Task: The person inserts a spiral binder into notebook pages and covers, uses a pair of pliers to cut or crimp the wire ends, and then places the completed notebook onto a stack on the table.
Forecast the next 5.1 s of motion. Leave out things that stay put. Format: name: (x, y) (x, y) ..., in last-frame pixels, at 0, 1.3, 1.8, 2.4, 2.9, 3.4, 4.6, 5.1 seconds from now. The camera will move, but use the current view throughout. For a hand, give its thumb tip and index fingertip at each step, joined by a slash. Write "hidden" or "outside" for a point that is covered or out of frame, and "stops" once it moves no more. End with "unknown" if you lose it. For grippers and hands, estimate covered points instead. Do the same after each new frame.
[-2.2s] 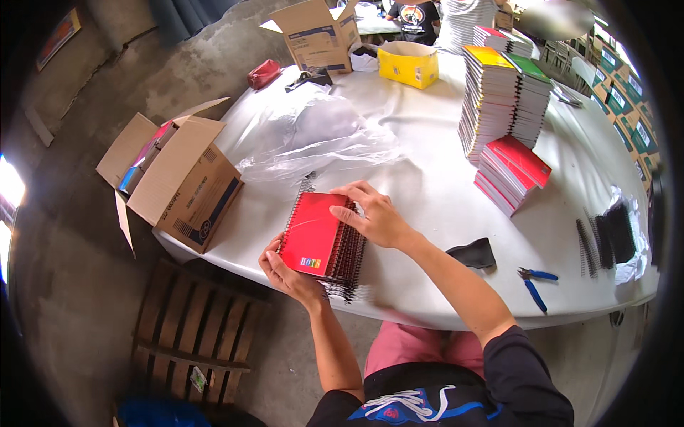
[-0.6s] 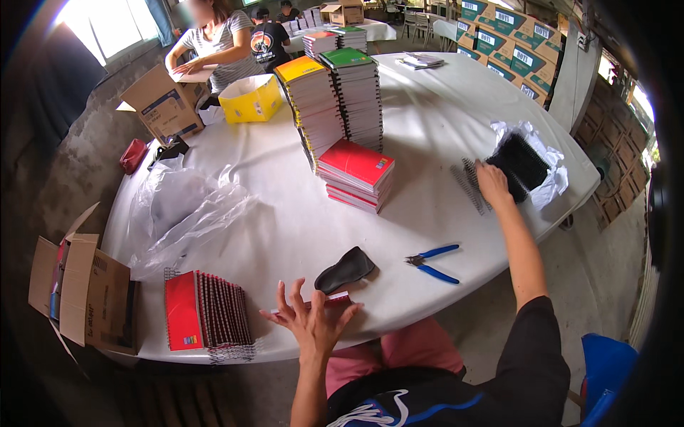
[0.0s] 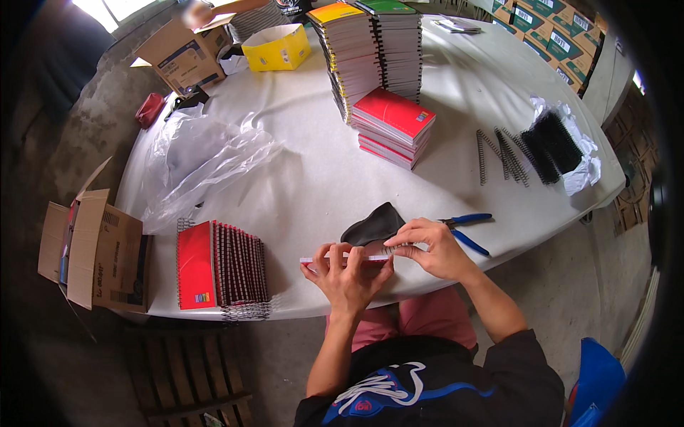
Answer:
black rubber pad: (373, 225) (373, 225) (387, 253) (390, 245) (357, 257) (350, 230) (393, 211) (393, 211)
blue-handled pliers: (462, 228) (462, 228) (462, 228) (462, 228) (462, 228) (462, 228) (377, 286) (437, 233)
red notebook: (346, 262) (348, 261) (351, 265) (345, 257) (349, 264) (367, 259) (345, 237) (340, 246)
black spiral coil: (404, 251) (421, 266) (413, 264) (409, 261) (391, 262) (376, 254) (359, 229) (342, 223)
left hand: (386, 259)/(364, 256) (385, 265)/(355, 259) (385, 266)/(349, 263) (377, 265)/(338, 254) (374, 264)/(321, 245) (377, 261)/(324, 245) (354, 265)/(345, 260) (310, 263)/(292, 253)
right hand: (396, 251)/(390, 242) (389, 247)/(377, 228) (401, 250)/(384, 242) (389, 246)/(366, 240) (375, 243)/(352, 239) (360, 234)/(346, 230) (375, 291)/(370, 276) (428, 239)/(433, 217)

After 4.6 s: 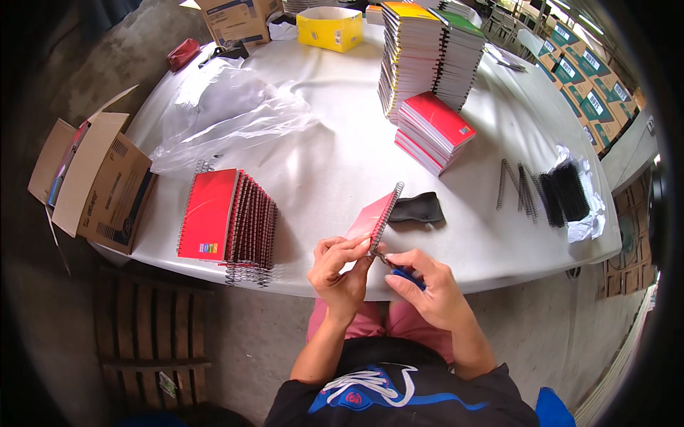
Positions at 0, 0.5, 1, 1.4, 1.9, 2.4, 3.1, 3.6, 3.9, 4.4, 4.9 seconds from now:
blue-handled pliers: (402, 273) (451, 240) (466, 246) stops
red notebook: (371, 221) (366, 228) (289, 210) (245, 146) (216, 217) (209, 213) stops
red notebook: (439, 118) (439, 118) (439, 118) (439, 118) (439, 118) (439, 118) (459, 118) (356, 249) (364, 256) (362, 244) (357, 247)
black spiral coil: (386, 217) (373, 206) (256, 191) (256, 204) (256, 217) hidden hidden hidden hidden hidden hidden
black spiral coil: hidden hidden hidden hidden hidden hidden hidden (503, 177) (502, 177) (435, 234) (424, 252)
left hand: (372, 251)/(366, 243) (331, 238)/(314, 224) (203, 311)/(172, 291) (173, 260)/(168, 238) (180, 255)/(184, 227) (172, 266)/(176, 236) (367, 237)/(340, 197) (365, 256)/(363, 249) (401, 264)/(366, 256) (400, 246)/(374, 242) (397, 254)/(374, 243)
right hand: (392, 279)/(388, 265) (439, 245)/(448, 226) (314, 157)/(310, 142) (206, 112)/(194, 111) (237, 158)/(227, 146) (263, 127)/(269, 113) (472, 131)/(481, 137) (500, 182)/(508, 168) (496, 183)/(495, 171) (428, 238)/(424, 227) (414, 251)/(403, 245)

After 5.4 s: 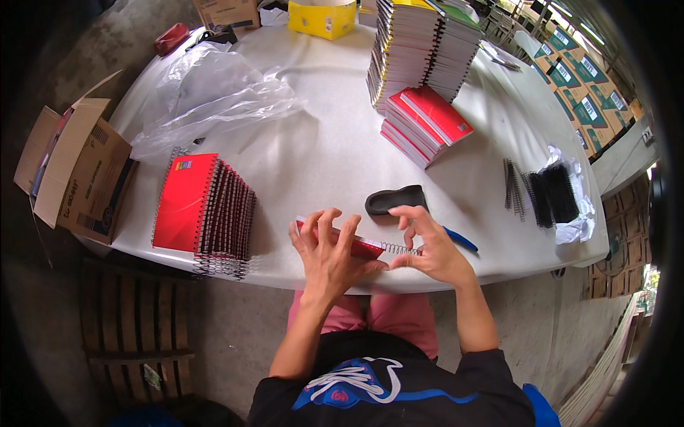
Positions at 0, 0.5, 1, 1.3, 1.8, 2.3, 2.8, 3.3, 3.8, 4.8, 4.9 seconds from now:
black rubber pad: (395, 200) (395, 200) (395, 200) (390, 198) (414, 248) (383, 214) (386, 213) (357, 198) (384, 200) stops
blue-handled pliers: (456, 238) (456, 238) (456, 238) (456, 238) (456, 238) (456, 238) (456, 238) (456, 238) (454, 248) (394, 273) (388, 283)
red notebook: (340, 239) (343, 240) (347, 239) (351, 241) (349, 247) (346, 239) (353, 238) (349, 239) (367, 218) (372, 220) (372, 220)
black spiral coil: (406, 250) (407, 243) (407, 248) (420, 258) (416, 267) (399, 249) (378, 238) (362, 234) (373, 214) (376, 218) (378, 218)
left hand: (383, 255)/(356, 225) (375, 247)/(358, 225) (379, 249)/(359, 233) (382, 253)/(351, 238) (379, 255)/(345, 244) (375, 249)/(338, 234) (367, 245)/(313, 211) (362, 241)/(311, 212) (353, 234)/(345, 219) (356, 242)/(357, 226) (356, 244)/(356, 230)
right hand: (395, 242)/(391, 225) (393, 247)/(392, 237) (396, 241)/(388, 243) (413, 207)/(401, 190) (407, 235)/(393, 232) (396, 224)/(383, 214) (376, 222)/(363, 210) (377, 208)/(368, 189) (447, 262)/(456, 239) (389, 281)/(380, 260) (392, 281)/(380, 261)

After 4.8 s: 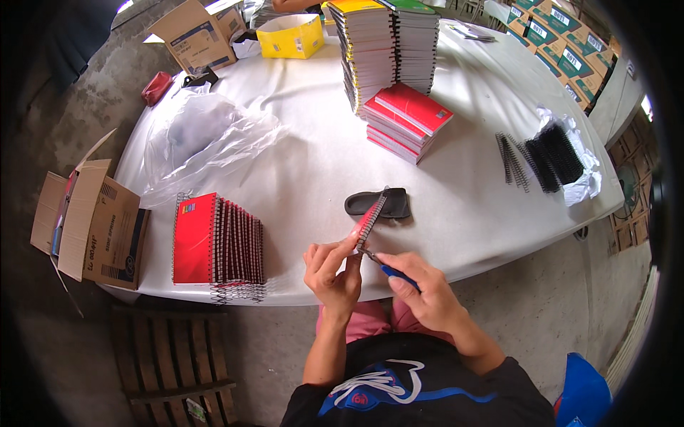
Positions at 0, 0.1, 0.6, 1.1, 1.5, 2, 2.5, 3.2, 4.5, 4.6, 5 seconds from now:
blue-handled pliers: (392, 271) (389, 282) (454, 228) stops
red notebook: (366, 225) (367, 226) (329, 246) (174, 239) (187, 246) stops
red notebook: (416, 107) (416, 107) (416, 107) (416, 107) (416, 107) (411, 107) (426, 105) (401, 99) (337, 251) (324, 252) (340, 246)
black spiral coil: (371, 222) (373, 222) (328, 222) (152, 244) (168, 241) stops
left hand: (358, 248)/(354, 234) (358, 251)/(354, 238) (287, 257)/(285, 238) (163, 299)/(152, 282) (166, 283)/(170, 254) (151, 337)/(138, 327) (377, 218)/(364, 189) (393, 134)/(375, 123) (372, 249)/(347, 249) (370, 249)/(344, 249) (381, 244)/(354, 243)
right hand: (392, 280)/(382, 261) (396, 279)/(384, 263) (407, 243)/(411, 207) (200, 196)/(195, 175) (202, 184)/(203, 190) (402, 107)/(424, 94) (426, 103)/(436, 102) (402, 97)/(422, 83) (484, 158)/(479, 128) (457, 184)/(448, 161) (398, 236)/(389, 229)

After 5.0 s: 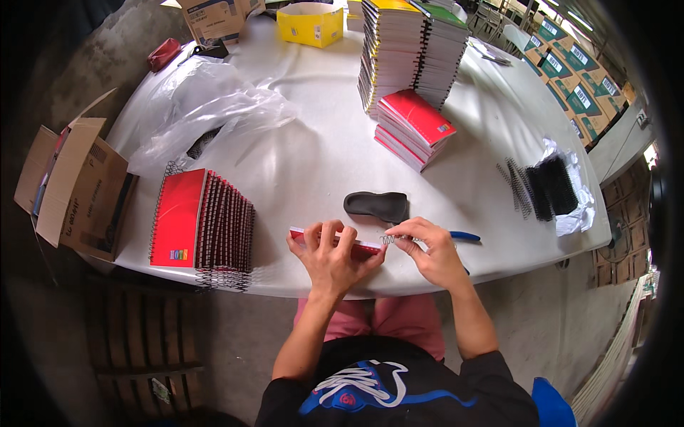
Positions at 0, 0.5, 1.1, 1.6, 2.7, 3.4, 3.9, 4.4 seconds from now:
black rubber pad: (376, 206) (376, 206) (374, 199) (384, 227) (363, 203) (353, 210) (414, 188) (414, 188)
blue-handled pliers: (457, 239) (457, 239) (457, 239) (457, 239) (457, 239) (457, 239) (448, 251) (377, 255)
red notebook: (337, 242) (339, 239) (346, 243) (350, 246) (357, 239) (355, 240) (355, 221) (355, 215)
black spiral coil: (401, 239) (403, 252) (415, 243) (412, 247) (386, 234) (363, 234) (360, 213) (360, 209)
left hand: (379, 246)/(352, 242) (382, 255)/(352, 229) (379, 253)/(349, 240) (380, 254)/(347, 246) (369, 246)/(318, 217) (356, 236)/(315, 219) (345, 230)/(312, 205) (341, 241)/(333, 231)
right hand: (399, 241)/(391, 233) (392, 252)/(384, 241) (398, 209)/(385, 194) (396, 235)/(385, 231) (381, 216)/(363, 211) (376, 210)/(363, 201) (446, 262)/(455, 238) (371, 275)/(371, 241)

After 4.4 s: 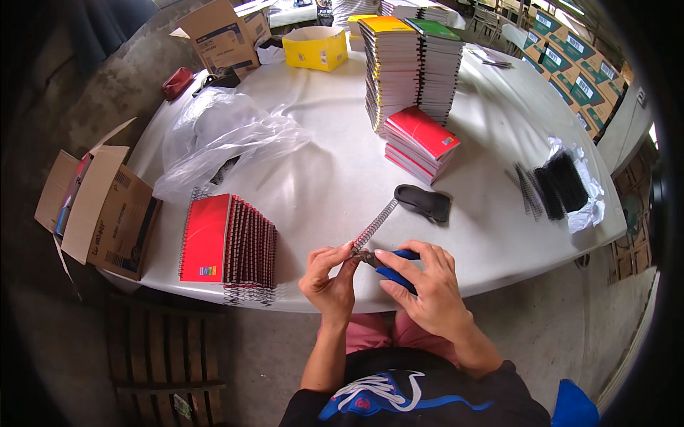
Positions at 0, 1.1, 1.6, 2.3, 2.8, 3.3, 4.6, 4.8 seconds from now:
blue-handled pliers: (389, 266) (458, 253) stops
red notebook: (369, 232) (297, 207) (212, 255) (207, 237) stops
red notebook: (424, 131) (424, 131) (424, 131) (424, 131) (437, 120) (364, 245) (358, 253) (361, 250)
black spiral coil: (374, 225) (255, 192) (222, 273) (229, 243) stops
black spiral coil: hidden hidden hidden hidden hidden (518, 182) (413, 256) (414, 255)
left hand: (357, 256)/(348, 247) (202, 337)/(170, 318) (181, 288)/(173, 265) (156, 326)/(146, 301) (346, 251)/(319, 220) (353, 251)/(364, 237) (395, 258)/(376, 249) (398, 257)/(377, 247)
right hand: (385, 285)/(384, 254) (318, 191)/(323, 140) (194, 256)/(146, 251) (375, 142)/(384, 109) (451, 136)/(466, 124) (501, 188)/(518, 170) (408, 254)/(396, 250) (410, 248)/(395, 247)

